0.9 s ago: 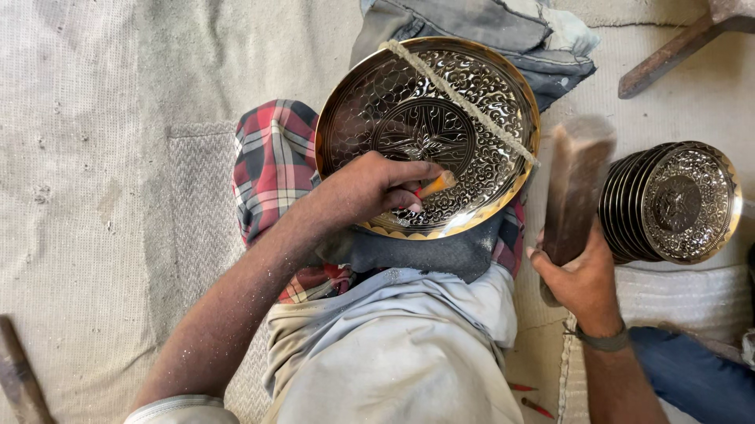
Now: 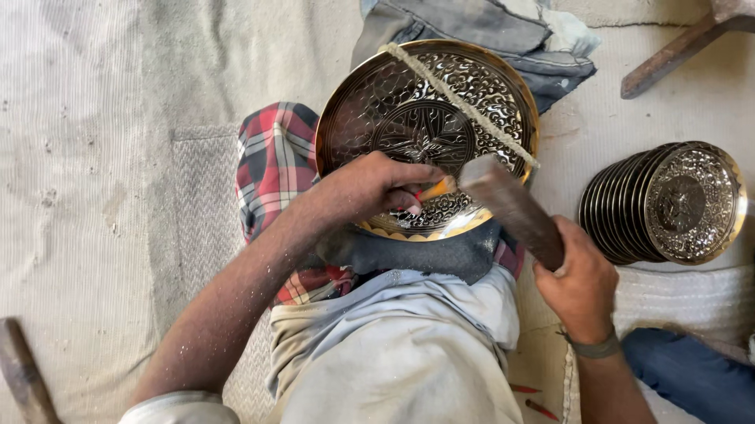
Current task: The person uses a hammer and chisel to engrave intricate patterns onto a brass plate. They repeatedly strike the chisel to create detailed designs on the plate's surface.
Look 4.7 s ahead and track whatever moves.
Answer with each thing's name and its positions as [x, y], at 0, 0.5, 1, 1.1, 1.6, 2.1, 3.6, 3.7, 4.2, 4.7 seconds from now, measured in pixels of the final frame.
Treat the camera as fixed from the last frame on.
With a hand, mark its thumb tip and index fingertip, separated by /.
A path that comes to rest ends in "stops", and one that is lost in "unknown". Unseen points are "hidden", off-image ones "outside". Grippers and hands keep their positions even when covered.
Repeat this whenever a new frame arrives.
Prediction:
wooden block mallet: [517, 214] [499, 218] [557, 196] [507, 204] [562, 205] [513, 210] [519, 205] [513, 200] [549, 176] [622, 178]
left hand: [416, 208]/[443, 175] [418, 203]/[442, 174] [417, 204]/[438, 166] [416, 203]/[437, 165] [417, 207]/[440, 172] [417, 210]/[443, 174] [415, 197]/[437, 164] stops
right hand: [539, 257]/[552, 221] [517, 267]/[538, 222] [525, 245]/[548, 203] [535, 252]/[548, 210] [522, 252]/[546, 217] [528, 258]/[543, 218] [531, 246]/[552, 201] [535, 252]/[554, 208] [540, 222]/[560, 184] [544, 220]/[568, 208]

